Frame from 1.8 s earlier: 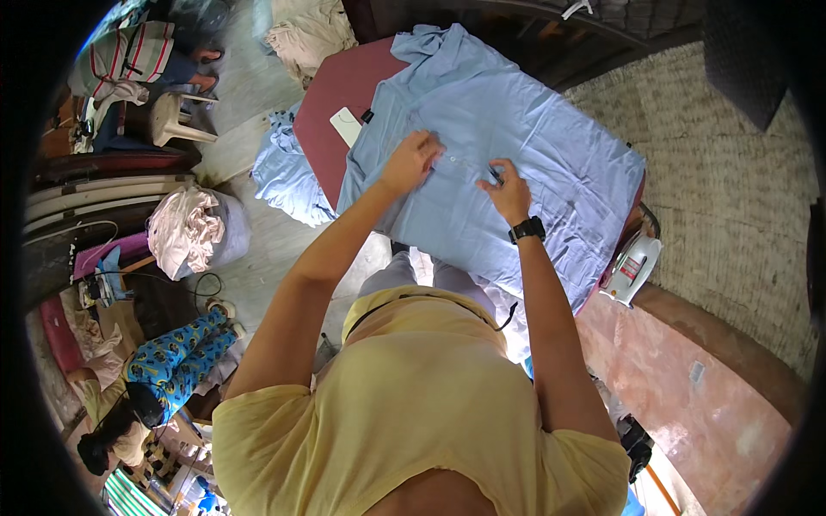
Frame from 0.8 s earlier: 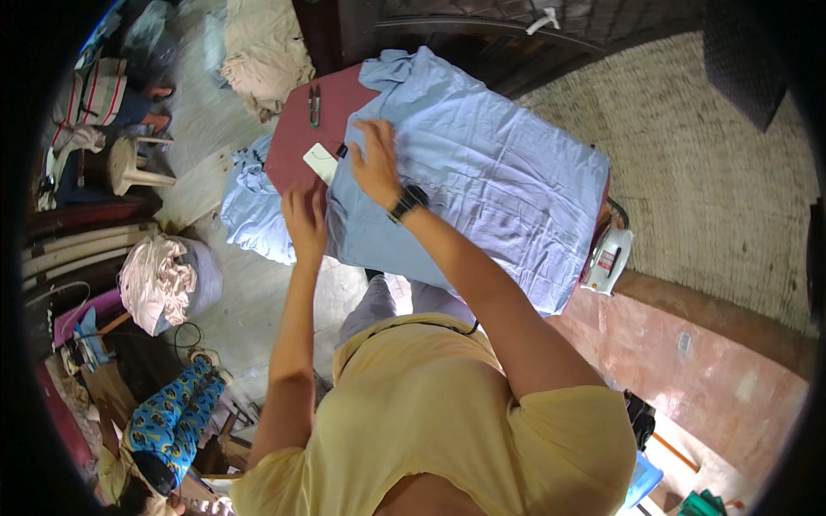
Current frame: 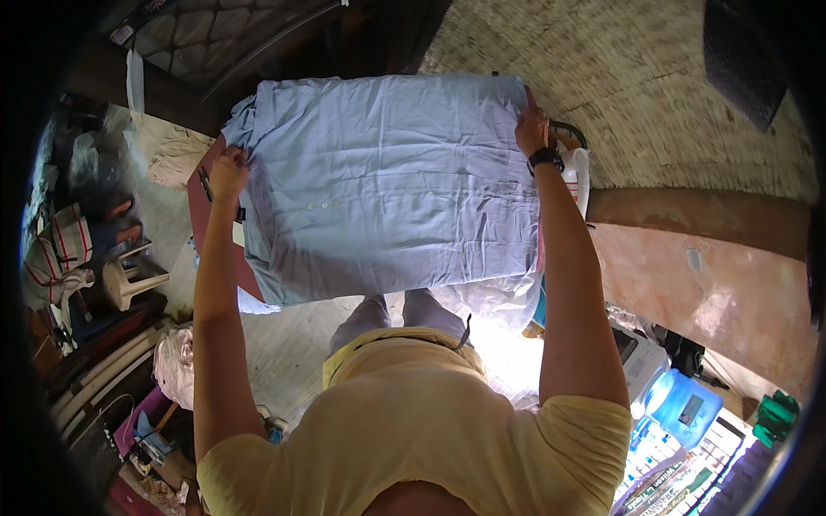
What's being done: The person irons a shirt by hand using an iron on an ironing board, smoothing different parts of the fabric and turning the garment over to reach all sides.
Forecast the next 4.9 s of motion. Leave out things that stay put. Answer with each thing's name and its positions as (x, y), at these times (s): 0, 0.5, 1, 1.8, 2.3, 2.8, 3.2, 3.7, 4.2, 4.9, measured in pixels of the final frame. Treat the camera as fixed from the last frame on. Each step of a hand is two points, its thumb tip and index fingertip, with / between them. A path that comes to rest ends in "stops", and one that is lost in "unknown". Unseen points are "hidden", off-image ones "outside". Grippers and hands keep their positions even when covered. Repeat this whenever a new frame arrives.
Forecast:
light blue buttoned shirt: (385, 183) (385, 189) (382, 185) (353, 196) (333, 205) (366, 176) (377, 174) (405, 168) (411, 170) (396, 173)
left hand: (240, 151)/(236, 147) (225, 160)/(220, 157) (221, 165)/(216, 157) (285, 291)/(274, 296) (264, 293)/(265, 305) (243, 274)/(230, 278) (459, 174)/(472, 167) (509, 176)/(513, 172) (521, 173)/(528, 169) (513, 183)/(511, 178)
right hand: (517, 117)/(520, 110) (517, 93)/(523, 93) (525, 158)/(528, 139) (256, 161)/(234, 159) (236, 152)/(228, 151) (363, 210)/(359, 187) (517, 227)/(526, 225) (506, 248)/(514, 246) (523, 255)/(530, 256) (514, 223)/(515, 210)

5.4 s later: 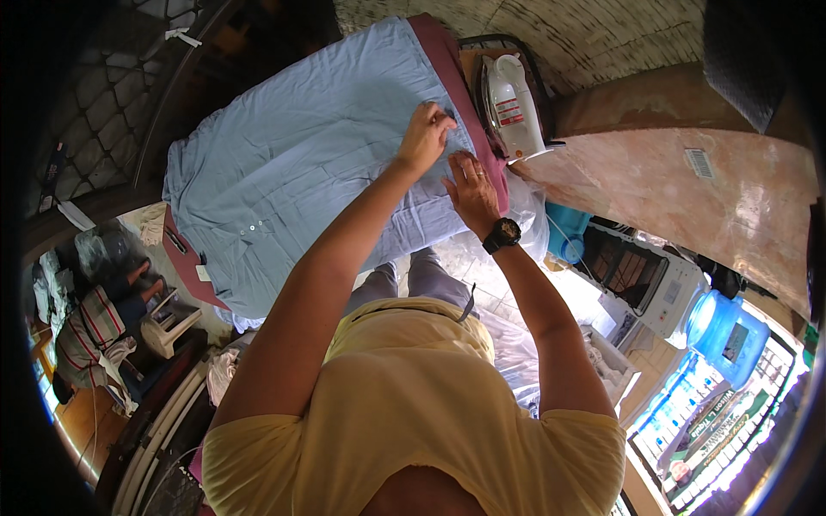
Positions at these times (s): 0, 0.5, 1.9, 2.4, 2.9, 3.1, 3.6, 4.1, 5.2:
white clothes iron: (511, 107) (511, 107) (511, 107) (511, 107) (511, 107) (508, 102) (516, 110) (473, 190) (452, 166)
left hand: (446, 129)/(452, 123) (440, 147)/(448, 121) (434, 123)/(432, 123) (441, 152)/(452, 129) (453, 174)/(463, 144) (454, 174)/(465, 147) (458, 177)/(467, 144) (425, 128)/(417, 103) (361, 186)/(352, 162)
right hand: (445, 180)/(451, 158) (458, 169)/(457, 164) (449, 158)/(451, 132) (439, 179)/(447, 145) (489, 126)/(505, 108) (503, 87)/(524, 68) (513, 79)/(534, 85) (467, 171)/(494, 169) (442, 156)/(473, 152)

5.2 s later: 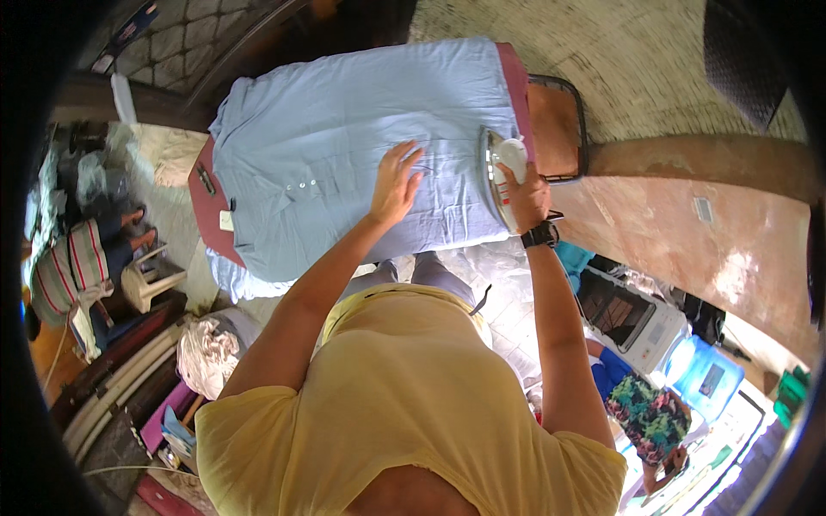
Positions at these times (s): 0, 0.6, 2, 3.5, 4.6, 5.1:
white clothes iron: (506, 178) (518, 183) (555, 125) (560, 141) stops
left hand: (422, 175)/(420, 151) (259, 209)/(241, 211) (445, 194)/(456, 179) (477, 151)/(477, 144) (475, 189)/(488, 165) (467, 173)/(475, 166)
right hand: (499, 167)/(523, 171) (518, 167)/(537, 167) (554, 99)/(573, 111) (484, 178)/(481, 170) (506, 158)/(498, 151) (494, 173)/(486, 150)

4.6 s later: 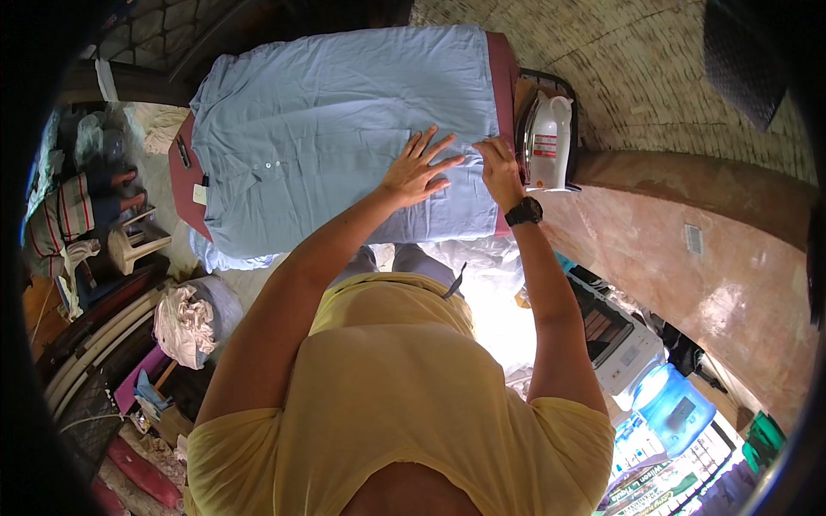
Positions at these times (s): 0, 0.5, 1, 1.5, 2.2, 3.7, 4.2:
white clothes iron: (546, 142) (546, 142) (546, 142) (546, 142) (546, 142) (495, 173) (485, 163)
left hand: (448, 183)/(464, 159) (442, 165)/(449, 159) (443, 169)/(445, 159) (441, 172)/(449, 161) (453, 185)/(460, 160) (436, 167)/(439, 154) (436, 130)/(434, 124)
right hand: (485, 154)/(476, 146) (470, 168)/(464, 144) (482, 174)/(479, 160) (488, 170)/(488, 164) (481, 189)/(483, 169) (486, 190)/(506, 167) (478, 180)/(498, 156)

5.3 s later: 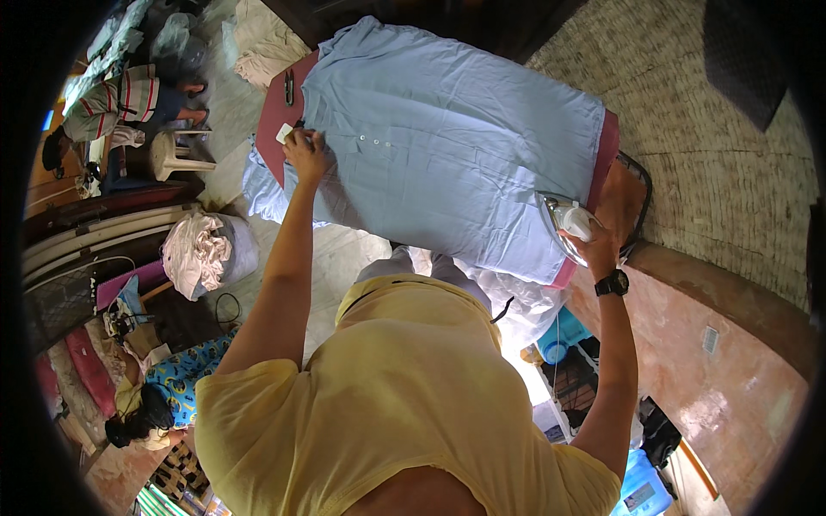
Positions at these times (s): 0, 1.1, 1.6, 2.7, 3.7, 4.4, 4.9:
white clothes iron: (569, 226) (571, 227) (561, 218) (521, 182) (519, 202) (517, 184) (518, 183)
left hand: (320, 136)/(308, 131) (333, 110)/(323, 116) (333, 112)/(321, 116) (333, 112)/(322, 119) (479, 156)/(476, 145) (453, 176)/(451, 170) (455, 184)/(456, 177)
right hand: (562, 235)/(582, 218) (563, 233)/(582, 220) (554, 232)/(574, 218) (513, 193)/(532, 169) (508, 218)/(530, 205) (506, 199)/(525, 178) (505, 198)/(526, 176)

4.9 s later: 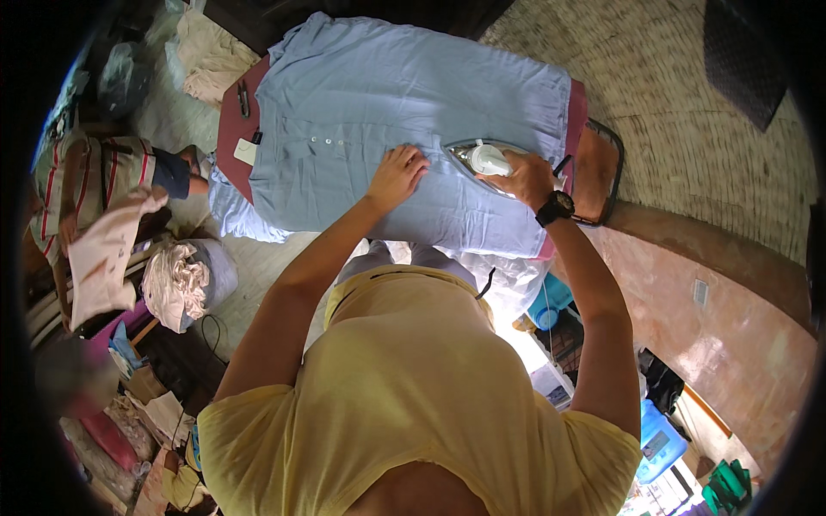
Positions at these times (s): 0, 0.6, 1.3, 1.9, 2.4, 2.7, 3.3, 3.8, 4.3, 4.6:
white clothes iron: (490, 163) (488, 161) (488, 161) (606, 185) (596, 181) (595, 185) stops
left hand: (426, 172)/(426, 165) (429, 158)/(428, 152) (424, 164)/(421, 161) (418, 173)/(422, 163) (417, 183)/(413, 174) (427, 168)/(431, 161) (425, 168)/(424, 160) (426, 163)/(427, 160) (423, 158)/(426, 157) (424, 155)/(426, 153)
right hand: (480, 179)/(497, 154) (479, 176)/(496, 151) (480, 176)/(497, 152) (609, 156)/(618, 173) (601, 151)/(615, 166) (605, 164)/(619, 175) (447, 179)/(449, 170) (449, 166)/(449, 163) (445, 160)/(450, 160) (432, 159)/(443, 159)

